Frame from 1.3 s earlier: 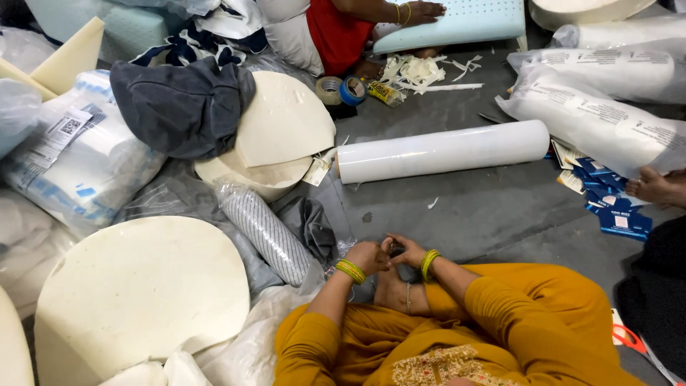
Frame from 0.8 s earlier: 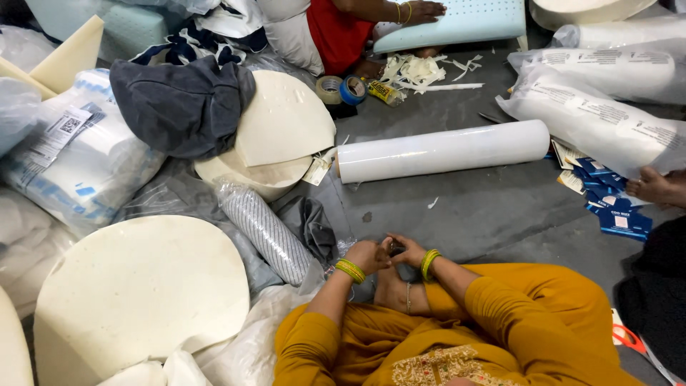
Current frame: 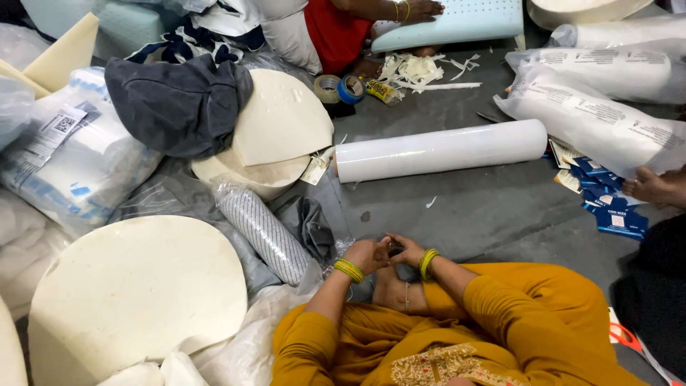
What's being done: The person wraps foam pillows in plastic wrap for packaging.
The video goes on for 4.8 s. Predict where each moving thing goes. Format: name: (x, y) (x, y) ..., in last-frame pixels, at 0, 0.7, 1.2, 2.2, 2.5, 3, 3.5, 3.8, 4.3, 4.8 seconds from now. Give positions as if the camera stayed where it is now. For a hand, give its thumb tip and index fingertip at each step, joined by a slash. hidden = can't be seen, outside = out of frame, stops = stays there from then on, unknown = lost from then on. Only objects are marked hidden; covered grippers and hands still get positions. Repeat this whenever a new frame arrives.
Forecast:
right hand: (389, 263)/(385, 233) (391, 257)/(385, 234) (391, 256)/(384, 235) (391, 250)/(385, 236) (391, 247)/(385, 236) (391, 254)/(386, 237) stops

